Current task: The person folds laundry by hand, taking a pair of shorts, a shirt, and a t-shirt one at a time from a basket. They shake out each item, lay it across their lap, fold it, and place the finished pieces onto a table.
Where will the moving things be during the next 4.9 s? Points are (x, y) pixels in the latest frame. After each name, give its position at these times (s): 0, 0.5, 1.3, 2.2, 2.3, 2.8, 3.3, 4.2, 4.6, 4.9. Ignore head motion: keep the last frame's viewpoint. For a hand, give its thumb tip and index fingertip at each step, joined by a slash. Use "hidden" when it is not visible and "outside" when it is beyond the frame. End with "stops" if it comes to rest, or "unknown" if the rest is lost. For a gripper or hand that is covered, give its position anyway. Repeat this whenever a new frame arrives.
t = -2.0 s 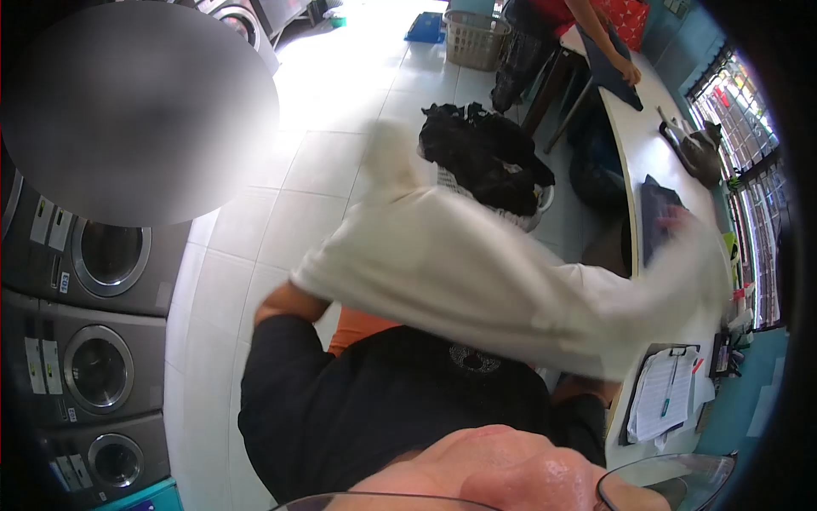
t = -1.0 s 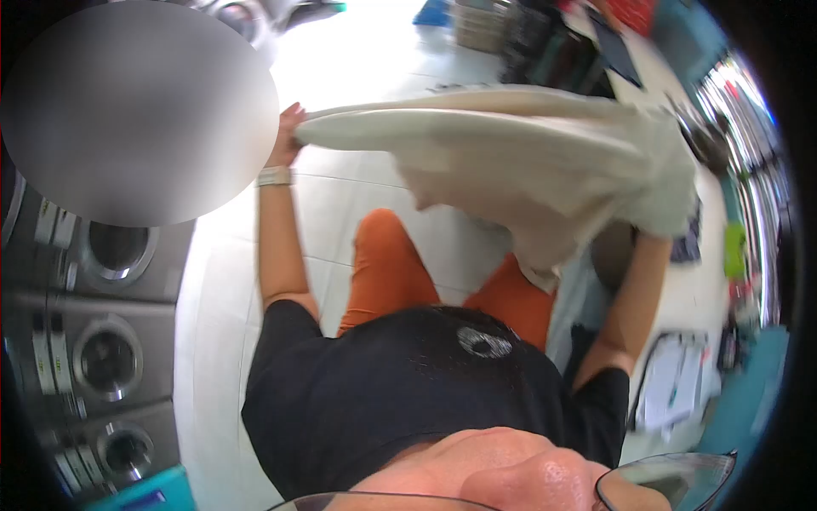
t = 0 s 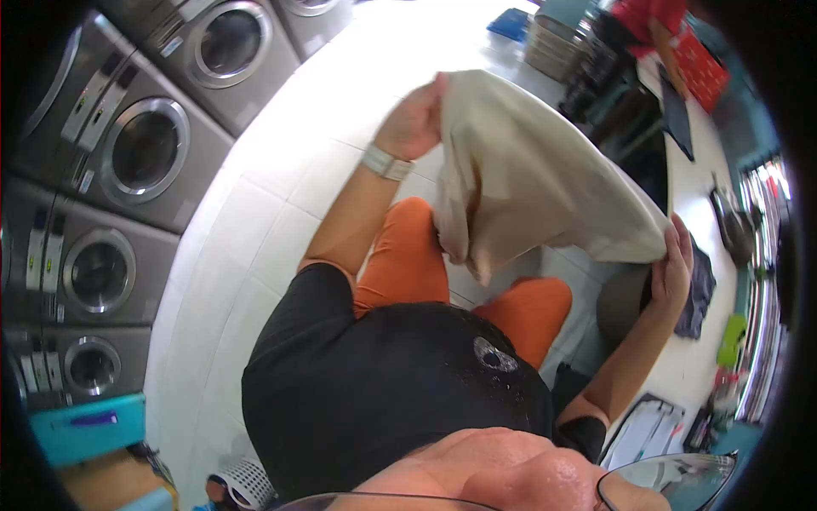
cream shirt: (530, 179) (560, 232) (537, 233) (596, 236) (596, 223) (584, 188) (494, 125) (492, 263) (499, 262) (531, 248)
left hand: (436, 73)/(478, 82) (464, 161)/(502, 172) (521, 187)/(534, 189) (533, 168)/(536, 163) (522, 132)/(530, 127) (467, 94)/(474, 85) outside (385, 254)/(377, 257) (385, 251)/(383, 253) (402, 162)/(409, 162)
right hand: (671, 230)/(671, 216) (700, 270)/(703, 260) (600, 190)/(596, 166) (731, 220)/(734, 202) (737, 218)/(738, 200) (754, 205)/(756, 194) (701, 136)/(700, 136) (515, 367)/(524, 353) (559, 369)/(561, 357) (635, 339)/(634, 325)

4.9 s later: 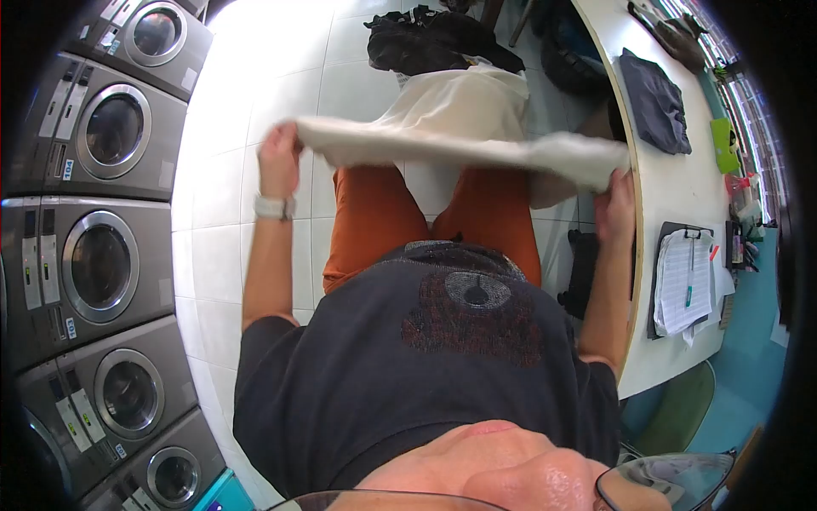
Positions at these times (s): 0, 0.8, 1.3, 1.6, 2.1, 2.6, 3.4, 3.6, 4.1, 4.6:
cream shirt: (453, 128) (501, 35) (518, 70) (390, 78) (349, 60) (379, 47) (406, 103) (400, 93) (430, 166) (442, 174)

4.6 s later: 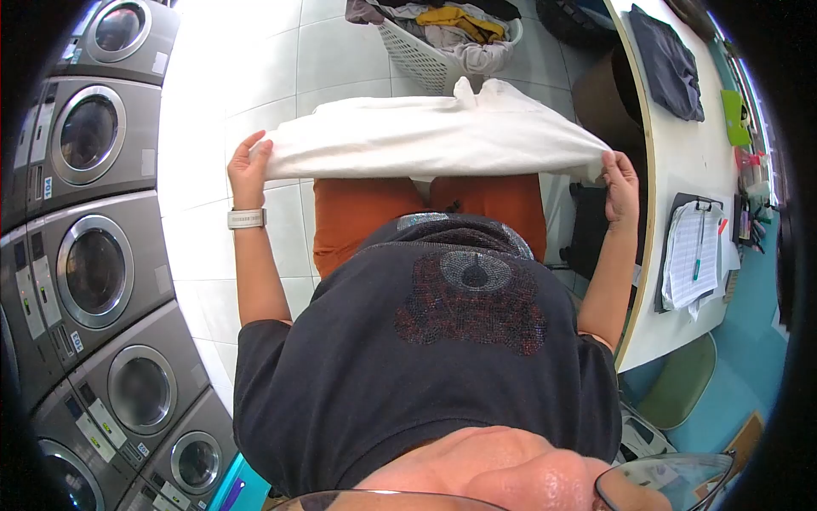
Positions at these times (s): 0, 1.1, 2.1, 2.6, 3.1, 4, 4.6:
cream shirt: (434, 135) (439, 152) (422, 156) (409, 149) (406, 153) (430, 154) (423, 153)
left hand: (271, 145)/(266, 136) (477, 119)/(480, 110) (314, 128)/(314, 122) (315, 111)/(294, 91) unknown
right hand: (607, 155)/(602, 161) (543, 105)/(537, 98) (554, 147)/(559, 143) (489, 159)/(500, 129) (482, 167)/(495, 128) (528, 135)/(531, 119) (541, 102)/(546, 108)

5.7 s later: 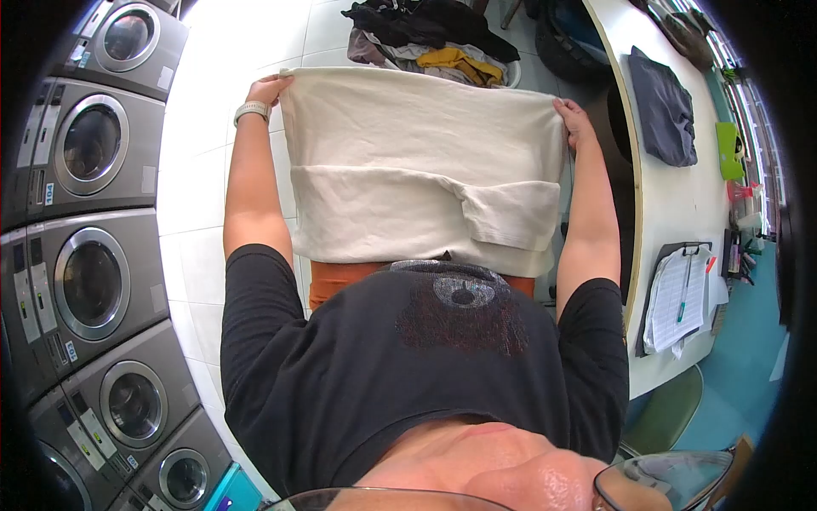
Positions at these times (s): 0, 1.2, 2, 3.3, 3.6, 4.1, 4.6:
cream shirt: (424, 169) (423, 199) (440, 192) (505, 210) (510, 207) (497, 208) (492, 207)
left hand: (292, 79)/(288, 78) (469, 201)/(461, 188) (354, 189)/(327, 167) (505, 178)/(510, 162) (458, 178)/(462, 173) (494, 186)/(488, 163) (461, 184)/(467, 187)
right hand: (552, 99)/(550, 101) (540, 187)/(542, 190) (558, 165)/(556, 161) (582, 201)/(551, 195) (580, 214)/(565, 205) (546, 181)/(546, 177) (596, 120)/(595, 110)

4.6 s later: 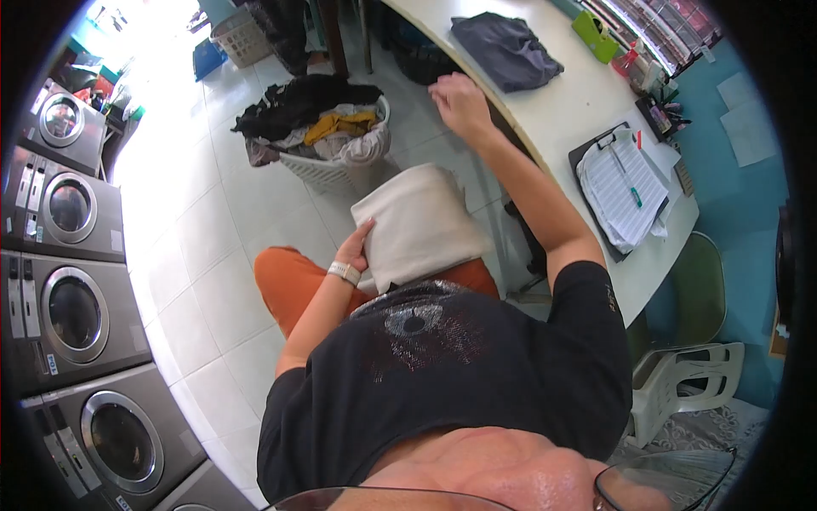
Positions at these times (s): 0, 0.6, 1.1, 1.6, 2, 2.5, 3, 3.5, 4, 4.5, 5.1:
cream shirt: (419, 226) (402, 198) (331, 102) outside (469, 21) stops
folded dark gray shorts: (506, 51) (577, 70) (584, 79) stops
black graphic t-shirt: (304, 103) (304, 103) (304, 103) (304, 103) (304, 103) (308, 103) (316, 118) (310, 117) (313, 170) (326, 144) (364, 198)
left hand: (373, 220)/(383, 221) (377, 184)/(378, 167) (346, 54)/(363, 41) outside (400, 104)/(405, 102) (310, 128)/(305, 114) (324, 138)/(324, 134) (257, 92)/(260, 84) (194, 172)/(199, 164) (258, 176)/(255, 163) (308, 256)/(311, 250)
right hand: (439, 100)/(434, 93) (541, 67)/(540, 60) (553, 76)/(554, 69) (551, 74)/(554, 67) (545, 68)/(548, 64) (536, 67)/(543, 61) (538, 67)/(545, 61) (443, 73)/(441, 59) (352, 63)/(329, 69) (301, 63)/(299, 90) (335, 157)/(311, 149)

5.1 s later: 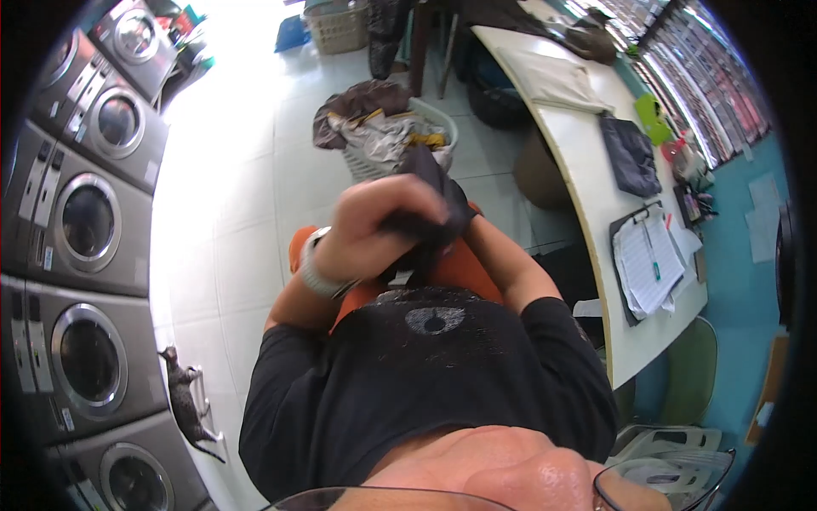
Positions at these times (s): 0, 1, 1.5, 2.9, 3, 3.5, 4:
black graphic t-shirt: (428, 204) (384, 153) (394, 179) (373, 135) (358, 130) (305, 152) (399, 209)
left hand: (416, 217)/(427, 211) (374, 181)/(382, 156) (225, 174)/(227, 147) (179, 138)/(186, 135) (169, 131)/(178, 130) (163, 295)/(181, 247) (395, 249)/(382, 226)
right hand: (423, 157)/(402, 143) (459, 98)/(440, 88) (479, 100)/(461, 91) (581, 78)/(566, 67) (561, 67)/(544, 60) (464, 12)/(460, 9) (452, 238)/(449, 220)

